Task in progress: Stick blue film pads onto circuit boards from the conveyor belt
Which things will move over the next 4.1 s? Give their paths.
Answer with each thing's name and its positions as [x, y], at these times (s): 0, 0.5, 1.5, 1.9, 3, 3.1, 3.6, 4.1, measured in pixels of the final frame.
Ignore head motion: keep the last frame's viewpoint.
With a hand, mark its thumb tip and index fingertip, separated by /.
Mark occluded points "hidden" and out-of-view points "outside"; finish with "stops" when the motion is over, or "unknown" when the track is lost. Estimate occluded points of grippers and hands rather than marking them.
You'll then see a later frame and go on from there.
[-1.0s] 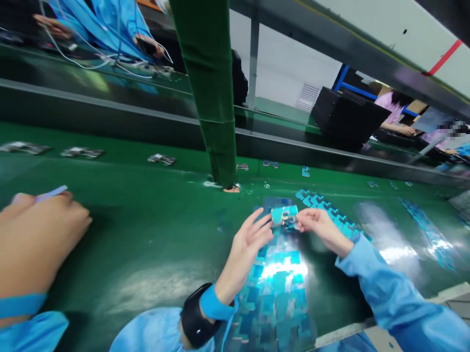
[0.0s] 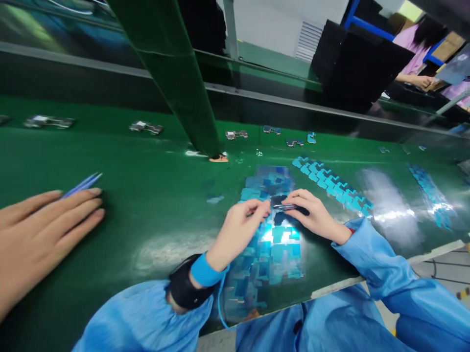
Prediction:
circuit board: [236, 135] [236, 135] [236, 135] [236, 135] [260, 135] [256, 152] [267, 200] [275, 199]
blue film pad: [279, 204] [276, 212] [284, 210] [280, 194] [260, 144] [259, 140] [291, 194] [289, 203]
left hand: [273, 205]/[270, 214] [274, 206]/[277, 219] [272, 214]/[264, 230] [259, 196]/[262, 195] [257, 195]/[259, 189] [253, 188]/[255, 181] [268, 198]/[264, 189] [274, 207]/[273, 192]
right hand: [287, 210]/[282, 204] [287, 218]/[274, 210] [296, 208]/[294, 206] [296, 190]/[299, 194] [267, 142]/[269, 125] [267, 159]/[269, 139] [310, 197]/[306, 195] [301, 202]/[304, 199]

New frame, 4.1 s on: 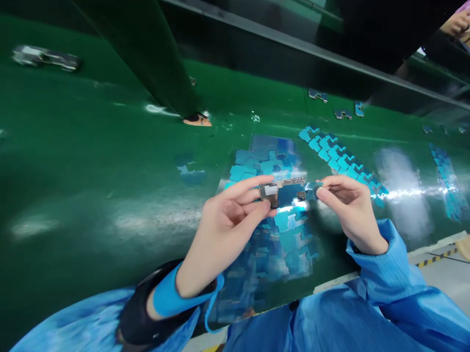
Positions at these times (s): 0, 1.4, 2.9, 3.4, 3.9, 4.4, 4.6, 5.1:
blue film pad: [297, 193] [288, 201] [288, 201] [287, 201] [283, 201] stops
left hand: [278, 200]/[278, 177] [280, 215]/[285, 190] [280, 214]/[285, 189] [282, 211]/[283, 189] [279, 208]/[279, 191] [280, 202]/[276, 202] [281, 202]/[276, 200] [277, 198]/[270, 197]
right hand: [315, 193]/[318, 190] [308, 198]/[312, 197] [308, 198]/[311, 198] [308, 201]/[311, 197] [302, 203]/[305, 199] [298, 207]/[300, 204] [298, 207]/[300, 204] [311, 189]/[312, 185]

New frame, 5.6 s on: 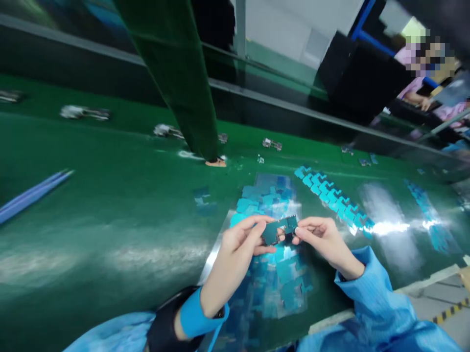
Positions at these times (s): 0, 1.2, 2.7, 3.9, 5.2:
circuit board: [280, 231] [352, 168] stops
circuit board: [272, 145] [261, 201] [244, 298] [238, 290] [228, 299]
circuit board: [222, 139] [222, 139] [222, 139] [261, 141] [175, 182]
circuit board: [167, 131] [167, 131] [167, 131] [167, 131] [244, 143]
blue film pad: hidden hidden [285, 244] [283, 226] [291, 243]
left hand: [273, 218]/[274, 220] [259, 207]/[254, 193] [280, 239]/[265, 255] [278, 232]/[273, 249] [288, 246]/[279, 264]
right hand: [295, 234]/[294, 234] [270, 201]/[275, 192] [306, 255]/[288, 252] [258, 137]/[260, 137] [245, 144]/[249, 143]

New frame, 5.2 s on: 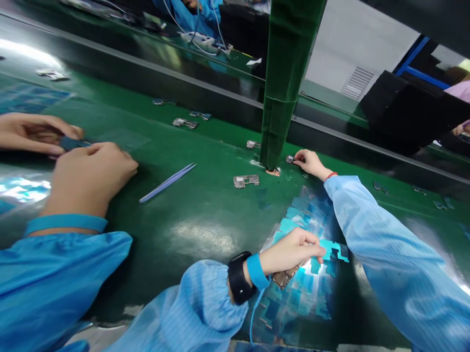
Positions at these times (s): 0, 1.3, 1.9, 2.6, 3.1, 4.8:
circuit board: [285, 276] [291, 284] [288, 245] [311, 227] [324, 232] [327, 241]
circuit board: [292, 159] [279, 185] stops
blue film pad: [332, 250] [336, 246] [342, 239] [335, 240] [341, 238] [326, 241]
left hand: [329, 251]/[320, 265] [331, 255]/[322, 271] [302, 218]/[298, 226] [313, 222]/[307, 213] [320, 234]/[322, 223] [323, 250]/[322, 233]
right hand: [292, 160]/[295, 160] [347, 245]/[348, 243] [360, 244]/[360, 246] [352, 245]/[355, 246] [355, 242]/[356, 241] [343, 243]/[345, 242]

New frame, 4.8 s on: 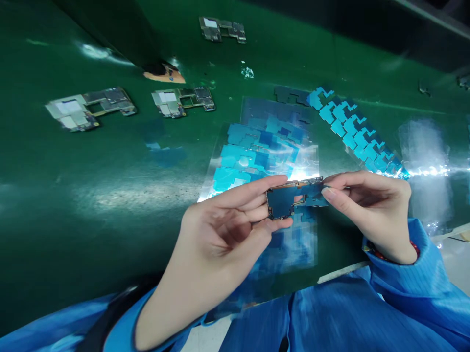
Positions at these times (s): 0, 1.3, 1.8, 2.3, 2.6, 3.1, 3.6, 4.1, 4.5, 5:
circuit board: [295, 198] [296, 195] [295, 194] [291, 195] [295, 194] [296, 194] [291, 222] [352, 151] [395, 99] [445, 41]
circuit board: [222, 29] [222, 29] [222, 29] [222, 29] [222, 29] [222, 29] [222, 29] [222, 29] outside [220, 174]
left hand: [286, 217]/[285, 184] [288, 212]/[290, 179] [291, 209]/[285, 183] [287, 200]/[279, 188] [289, 199]/[280, 187] [285, 195]/[276, 186] [281, 184]/[272, 186] [247, 168]/[259, 168] [240, 165]/[251, 165] [224, 139]/[232, 139]
right hand: [323, 192]/[327, 193] [321, 194]/[325, 192] [318, 195]/[321, 192] [313, 199]/[315, 199] [314, 197]/[316, 201] [326, 178]/[326, 182] [317, 194]/[315, 193] [339, 44]/[345, 29] [314, 44]/[320, 52] [281, 183]/[278, 156]

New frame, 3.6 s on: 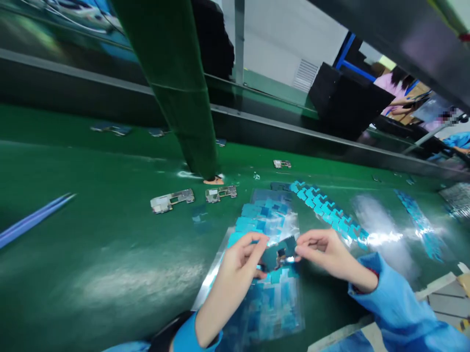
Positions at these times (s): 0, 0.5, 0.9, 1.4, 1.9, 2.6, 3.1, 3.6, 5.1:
circuit board: [278, 254] [303, 219] [318, 198] [332, 177] stops
circuit board: [282, 164] [282, 164] [287, 166] [253, 239] [258, 268] [249, 317] [236, 347] [237, 332] [277, 241]
blue film pad: [281, 187] [281, 187] [281, 187] [281, 187] [289, 248] [277, 263] [293, 257] [293, 250] [285, 255]
left hand: [273, 239]/[267, 243] [256, 230]/[260, 231] [252, 229]/[256, 230] [248, 216]/[248, 215] [258, 235]/[256, 234] [264, 277]/[275, 250] [284, 270]/[281, 280] [279, 254]/[271, 268] [277, 255]/[278, 246]
right hand: [294, 245]/[295, 248] [303, 161]/[305, 155] [290, 163]/[294, 165] [273, 240]/[271, 224] [281, 252]/[277, 243] [296, 275]/[286, 279] unknown

